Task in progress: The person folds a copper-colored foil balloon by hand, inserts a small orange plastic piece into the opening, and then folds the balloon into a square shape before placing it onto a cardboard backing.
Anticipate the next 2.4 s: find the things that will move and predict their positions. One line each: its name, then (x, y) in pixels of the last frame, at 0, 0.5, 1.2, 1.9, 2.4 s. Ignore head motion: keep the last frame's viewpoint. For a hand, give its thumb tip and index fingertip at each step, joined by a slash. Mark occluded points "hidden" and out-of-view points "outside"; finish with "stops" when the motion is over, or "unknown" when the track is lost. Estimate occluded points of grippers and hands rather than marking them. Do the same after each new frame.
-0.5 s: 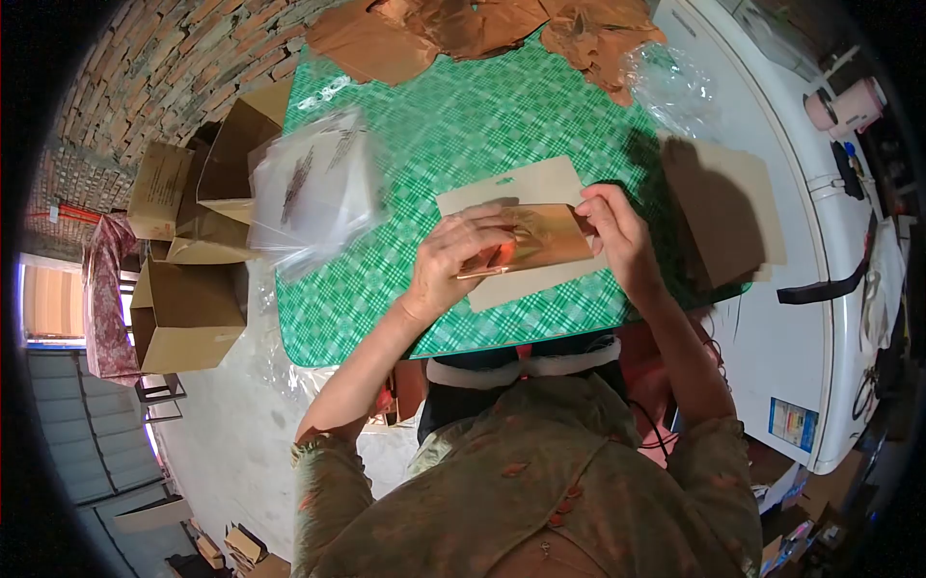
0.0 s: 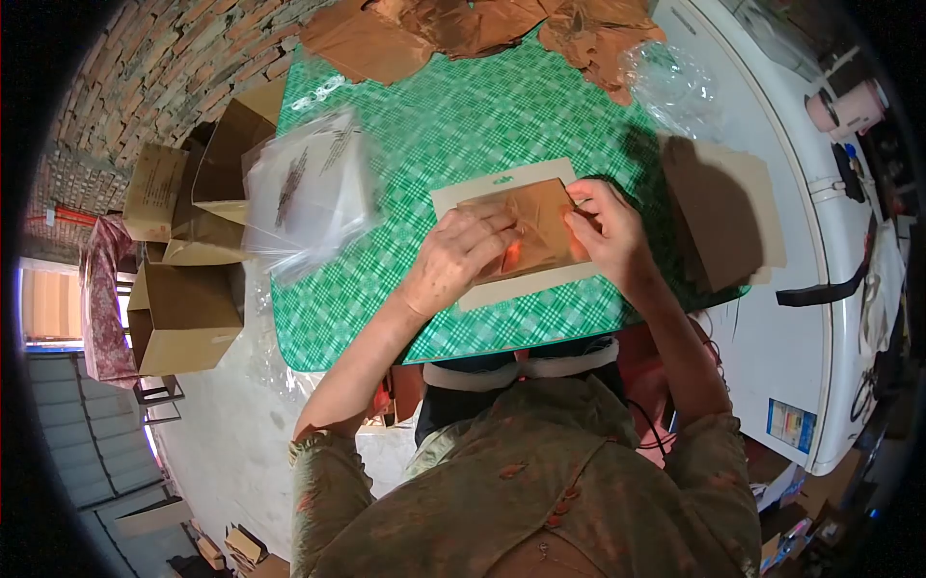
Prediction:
left hand: (499, 257)/(512, 237) (504, 290)/(519, 232) (551, 276)/(552, 203) stops
right hand: (568, 217)/(571, 194) (562, 225)/(563, 192) (575, 217)/(584, 172) (576, 210)/(587, 171) (557, 183)/(565, 172)

